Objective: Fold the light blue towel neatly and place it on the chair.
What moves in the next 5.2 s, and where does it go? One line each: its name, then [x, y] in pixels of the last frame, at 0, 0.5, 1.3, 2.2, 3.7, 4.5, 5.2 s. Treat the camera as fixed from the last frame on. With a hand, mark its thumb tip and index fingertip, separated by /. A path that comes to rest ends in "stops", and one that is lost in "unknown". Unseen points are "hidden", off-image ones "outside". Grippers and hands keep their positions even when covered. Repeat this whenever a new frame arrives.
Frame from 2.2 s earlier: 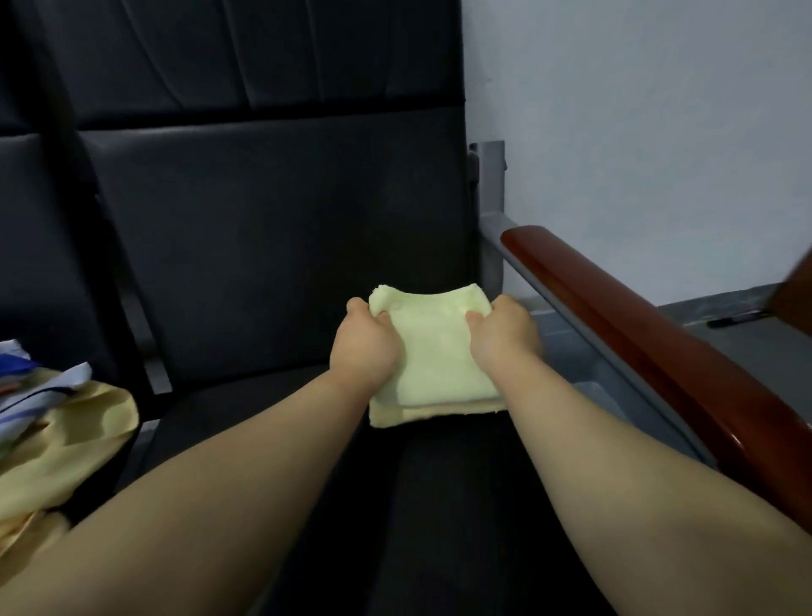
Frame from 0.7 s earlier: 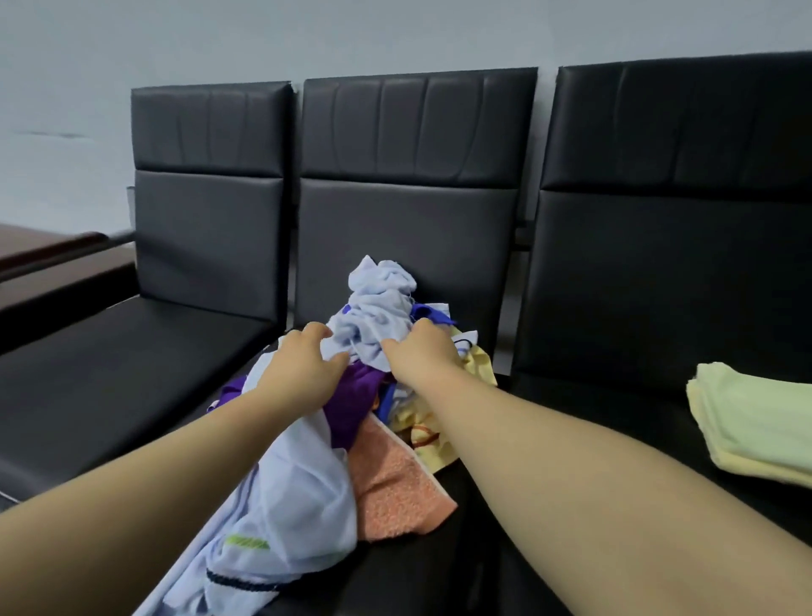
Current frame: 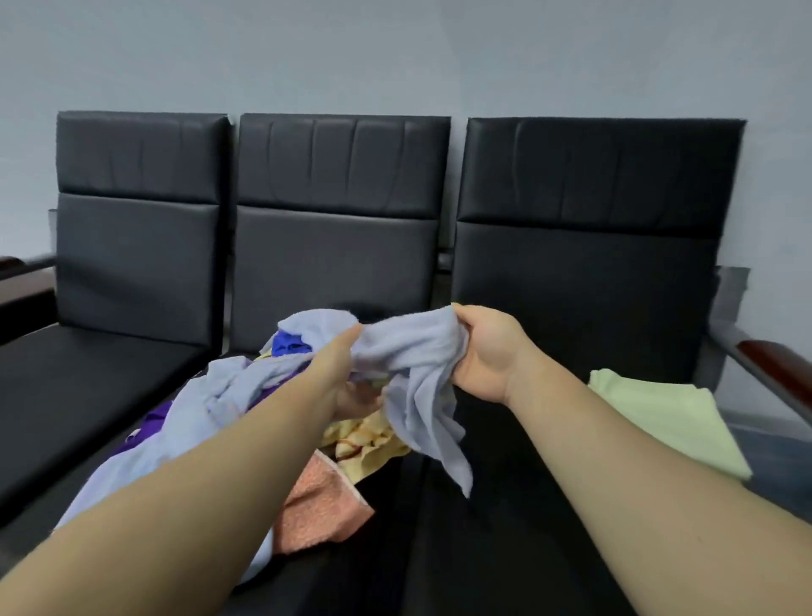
plain light blue towel: [416, 371] [609, 508] [604, 523] [564, 496] [561, 525] [566, 527] [543, 508]
left hand: [376, 326]/[382, 357] [585, 425]/[592, 424] [575, 531]/[555, 523] [557, 544]/[545, 532] [562, 512]/[554, 506] [577, 468]/[573, 478] [507, 450]/[506, 454]
right hand: [450, 310]/[416, 330] [661, 410]/[671, 422] [625, 520]/[629, 488] [586, 546]/[592, 552] [597, 533]/[596, 516] [602, 518]/[618, 508] [593, 519]/[647, 512]

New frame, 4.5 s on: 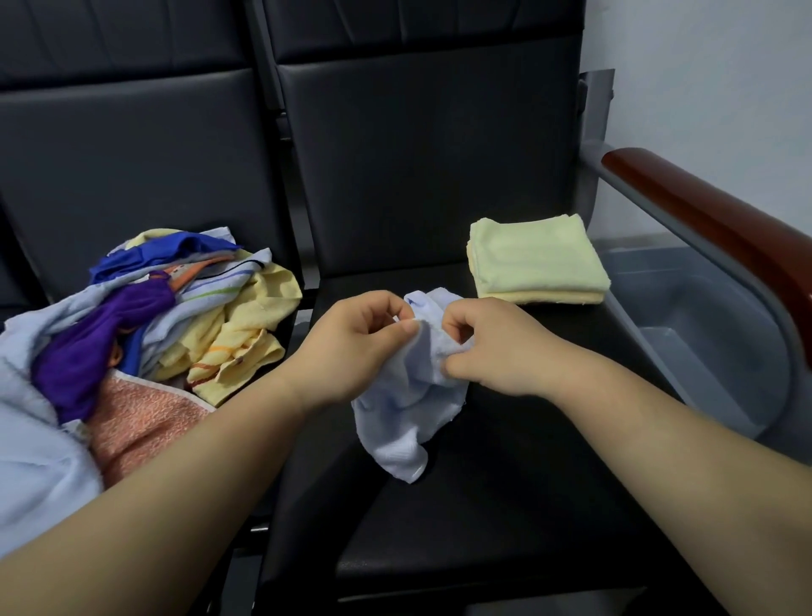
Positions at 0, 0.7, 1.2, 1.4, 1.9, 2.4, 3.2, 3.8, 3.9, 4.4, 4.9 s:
plain light blue towel: [411, 384] [389, 372] [388, 368] [398, 362] [398, 360] [395, 362] [410, 352] [404, 348] [403, 324] [402, 215] [379, 69]
left hand: [416, 322]/[411, 333] [348, 325]/[347, 329] [374, 379]/[354, 371] [377, 351]/[347, 346] [382, 350]/[374, 337] [371, 371]/[366, 352] [369, 342]/[368, 329] [368, 337]/[359, 333] [362, 302]/[356, 299] [289, 158]/[258, 128] outside
right hand: [450, 364]/[461, 350] [439, 368]/[485, 345] [447, 355]/[488, 354] [444, 343]/[478, 341] [432, 355]/[458, 351] [437, 362]/[457, 354] [446, 360]/[461, 355] [441, 341]/[449, 334] [446, 324]/[446, 312] [469, 137]/[501, 104] outside

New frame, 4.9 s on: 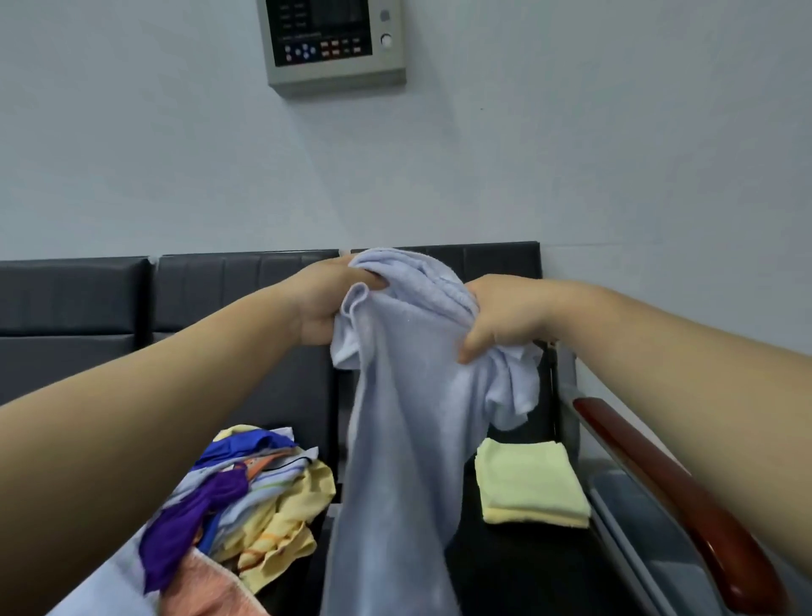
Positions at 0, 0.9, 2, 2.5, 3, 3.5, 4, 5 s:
plain light blue towel: [414, 409] [419, 424] [402, 481] [393, 421] [416, 542] [406, 576] outside outside
left hand: [395, 287]/[413, 278] [369, 362]/[358, 361] [351, 434]/[365, 413] [341, 372]/[336, 366] [361, 572]/[364, 548] [388, 569]/[358, 587] outside [344, 602]/[332, 614]
right hand: [460, 359]/[458, 340] [452, 343]/[455, 338] [469, 434]/[484, 419] [471, 372]/[466, 376] [483, 573]/[483, 556] [447, 589]/[472, 581] [444, 599]/outside [472, 599]/[481, 603]

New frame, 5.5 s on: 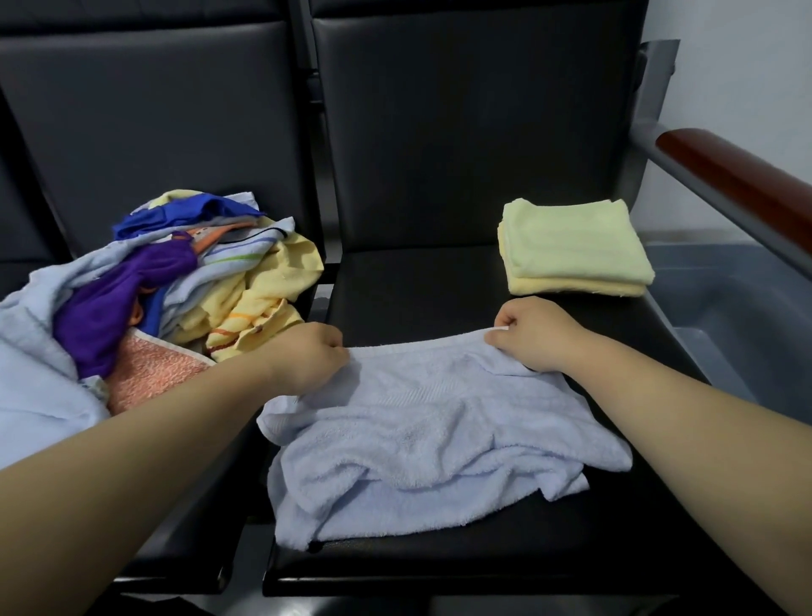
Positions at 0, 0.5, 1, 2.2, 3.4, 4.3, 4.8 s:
plain light blue towel: [429, 434] [433, 434] [427, 433] [417, 321] [421, 371] [419, 403] [414, 392]
left hand: [338, 349]/[328, 369] [345, 362]/[331, 363] [340, 349]/[326, 349] [219, 205]/[229, 227] [255, 333]/[263, 333] [269, 334]/[278, 345] [272, 328]/[268, 336]
right hand: [486, 332]/[497, 336] [496, 328]/[496, 329] [496, 335]/[505, 336] [563, 192]/[550, 212] [578, 340]/[580, 356] [514, 316]/[519, 329] [512, 304]/[516, 312]

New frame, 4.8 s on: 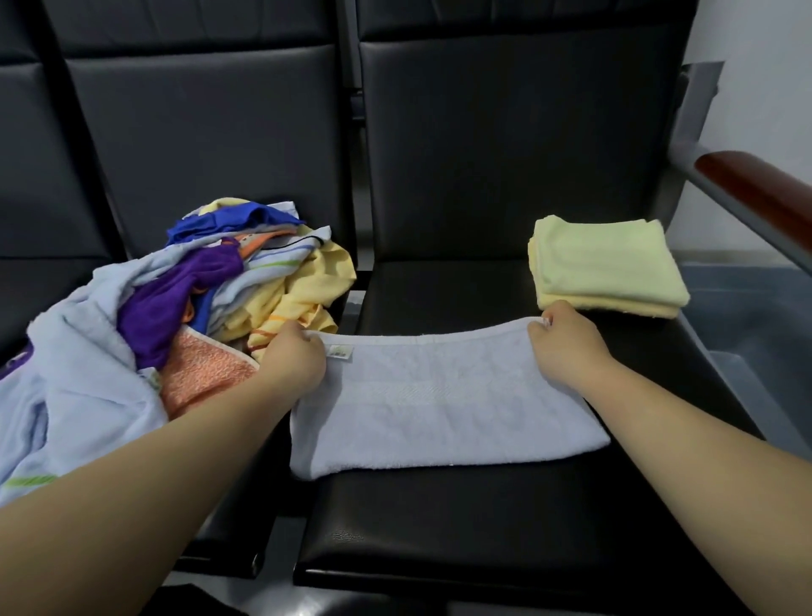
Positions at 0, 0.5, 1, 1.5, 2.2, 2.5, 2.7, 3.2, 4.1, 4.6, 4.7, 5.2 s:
plain light blue towel: [440, 400] [441, 402] [478, 397] [489, 400] [492, 382] [488, 373] [483, 385] [475, 429] [459, 389] [521, 273] [558, 245] [594, 252]
left hand: [308, 331]/[303, 339] [356, 355]/[330, 329] [451, 354]/[432, 361] [463, 374]/[458, 340] [491, 463]/[491, 443] [456, 377]/[444, 383] [421, 402]/[408, 394] [393, 373]/[393, 367] [395, 340]/[382, 349] [447, 214]/[443, 231] [484, 183]/[481, 201] [538, 220]/[520, 224]
right hand: [541, 319]/[545, 327] [512, 349]/[507, 339] [537, 377]/[535, 387] [527, 420]/[530, 426] [521, 461]/[522, 461] [540, 426]/[555, 433] [531, 419]/[542, 423] [534, 382]/[525, 373] [506, 354]/[524, 366] [575, 240]/[580, 247] [616, 211]/[622, 220] [654, 236]/[663, 236]

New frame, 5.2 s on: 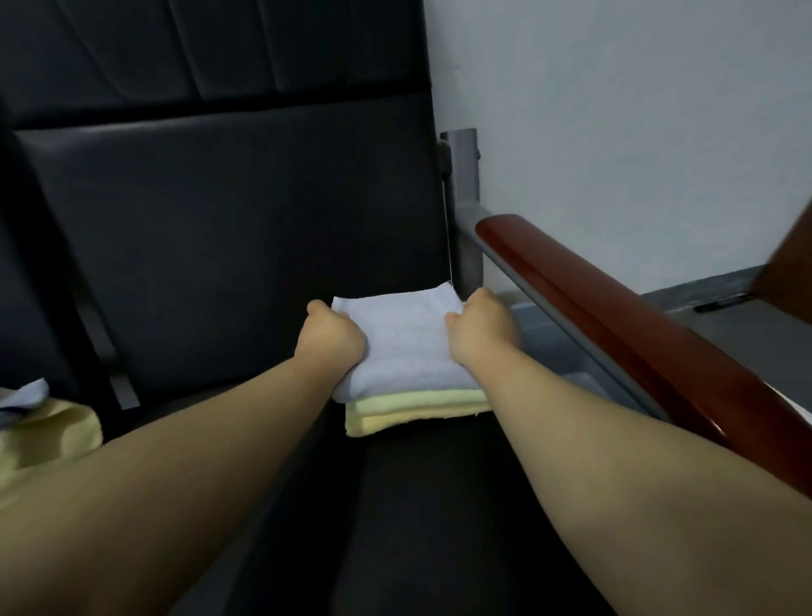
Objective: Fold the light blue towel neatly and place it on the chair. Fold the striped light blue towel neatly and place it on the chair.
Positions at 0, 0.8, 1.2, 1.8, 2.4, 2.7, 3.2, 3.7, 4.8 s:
plain light blue towel: [403, 343] [380, 341] stops
striped light blue towel: outside outside outside hidden hidden hidden hidden hidden [181, 602]
left hand: [340, 312]/[325, 317] outside outside outside outside outside unknown
right hand: [462, 309]/[472, 306] outside outside outside outside outside outside outside outside

